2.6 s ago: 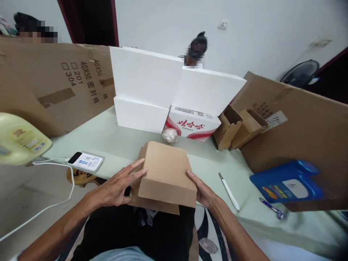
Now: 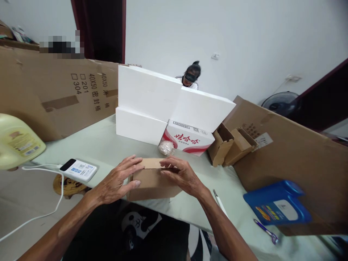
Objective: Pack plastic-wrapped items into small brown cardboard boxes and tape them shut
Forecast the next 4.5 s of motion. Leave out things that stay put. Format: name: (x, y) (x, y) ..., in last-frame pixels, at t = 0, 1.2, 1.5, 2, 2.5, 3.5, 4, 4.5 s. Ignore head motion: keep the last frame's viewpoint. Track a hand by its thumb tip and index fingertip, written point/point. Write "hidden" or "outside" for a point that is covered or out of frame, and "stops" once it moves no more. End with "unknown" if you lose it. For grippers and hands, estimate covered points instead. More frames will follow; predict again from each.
small brown cardboard box: (153, 180) (153, 180) (153, 181) (154, 181) (160, 191) (164, 187) (165, 187) (165, 190)
strip of clear tape: (160, 168) (160, 168) (158, 170) (159, 174) (179, 152) hidden hidden hidden
right hand: (160, 171)/(159, 167) (158, 173)/(165, 174) (158, 179)/(161, 174) (159, 167)/(162, 172) (183, 152)/(182, 156) (167, 148)/(168, 147) (167, 147)/(169, 145) (170, 147)/(173, 143)

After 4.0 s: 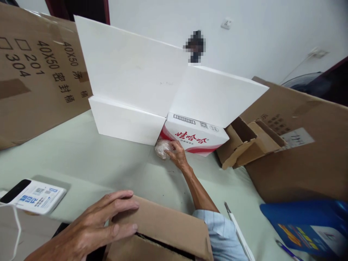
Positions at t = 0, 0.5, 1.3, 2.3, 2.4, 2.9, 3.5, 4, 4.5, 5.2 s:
small brown cardboard box: (160, 233) (161, 235) (159, 229) (162, 237) (162, 240) outside (155, 253) (165, 258) (155, 235) (149, 233)
left hand: outside/(133, 228) (119, 245)/(140, 214) (121, 248)/(138, 216) (123, 238)/(141, 210) (124, 238)/(140, 209) (116, 249)/(130, 241) (120, 231)/(142, 219) (106, 255)/(119, 226) (128, 209)/(113, 184) (134, 192)/(121, 161)
right hand: (165, 149)/(167, 145) (169, 149)/(173, 143) (163, 152)/(164, 141) (167, 151)/(168, 141) (175, 159)/(173, 149) outside outside outside (198, 251)/(202, 217) (188, 244)/(182, 223)

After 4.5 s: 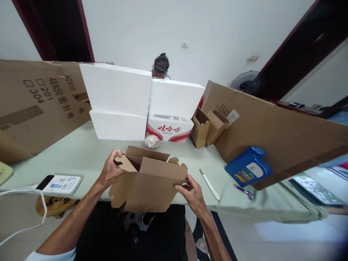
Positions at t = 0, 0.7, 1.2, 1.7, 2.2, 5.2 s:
small brown cardboard box: (150, 181) (146, 182) (162, 159) (158, 160) (162, 156) (207, 131)
left hand: (131, 169)/(119, 158) (133, 159)/(122, 146) (117, 158)/(117, 156) unknown
right hand: (175, 183)/(178, 171) (169, 181)/(167, 178) (178, 165)/(173, 166) (171, 168)/(167, 168) (177, 167)/(170, 166) (203, 140)/(205, 139)

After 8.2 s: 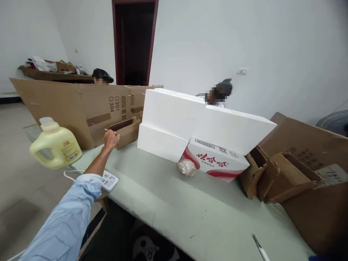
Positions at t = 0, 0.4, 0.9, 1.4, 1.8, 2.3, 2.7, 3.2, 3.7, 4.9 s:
small brown cardboard box: (125, 133) (131, 153) (170, 204) (170, 206) (167, 211) (174, 219) (173, 232) (168, 213) (168, 204) (173, 202)
white utility knife: (261, 249) (261, 249) (261, 249) (261, 249) (261, 249) (261, 249) (261, 249) (261, 249) (263, 260) (188, 198)
left hand: (120, 134)/(117, 133) (117, 163)/(116, 168) (141, 205)/(139, 213) (149, 201)/(148, 201) (148, 205)/(154, 183) (141, 226)/(154, 184) (145, 227)/(161, 185) (152, 223)/(154, 178) (146, 214)/(153, 188) (150, 217)/(156, 195)

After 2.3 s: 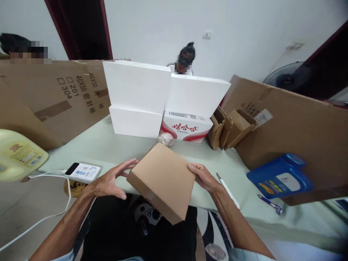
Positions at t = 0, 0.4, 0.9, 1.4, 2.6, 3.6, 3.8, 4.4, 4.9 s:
small brown cardboard box: (162, 181) (162, 191) (156, 179) (152, 172) (153, 169) (153, 169) (153, 169) (150, 171) (151, 172)
white utility knife: (228, 191) (228, 191) (228, 191) (222, 184) (162, 160) (201, 158) (198, 178) (201, 181) (205, 185)
left hand: (128, 195)/(136, 159) (133, 194)/(140, 157) (139, 189)/(134, 154) (133, 185)/(134, 163) (136, 186)/(138, 167) (136, 187)/(138, 165) (137, 184)/(138, 164) (136, 180)/(141, 162) (144, 177)/(148, 165)
right hand: (187, 166)/(187, 172) (175, 172)/(176, 178) (175, 165)/(178, 172) (222, 185)/(221, 189) (169, 161)/(172, 163) (200, 162)/(197, 160) (202, 176)/(201, 176) (164, 167)/(160, 162) (162, 164)/(160, 167)

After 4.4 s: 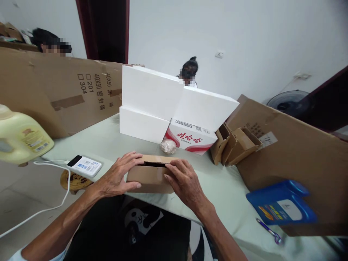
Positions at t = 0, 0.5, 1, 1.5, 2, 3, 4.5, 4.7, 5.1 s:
small brown cardboard box: (152, 175) (154, 176) (153, 181) (154, 181) (150, 181) (147, 186) (147, 188) stops
left hand: (137, 181)/(144, 165) (146, 180)/(151, 169) (153, 170)/(155, 176) (153, 171)/(152, 176) (147, 167)/(144, 174) (155, 167)/(149, 168) (152, 173)/(153, 169) (155, 183)/(152, 184) (154, 176)/(152, 185)
right hand: (167, 173)/(164, 168) (165, 170)/(163, 173) (161, 173)/(158, 176) (160, 174)/(157, 177) (160, 176)/(158, 180) (157, 192)/(156, 196) (157, 196)/(155, 199) stops

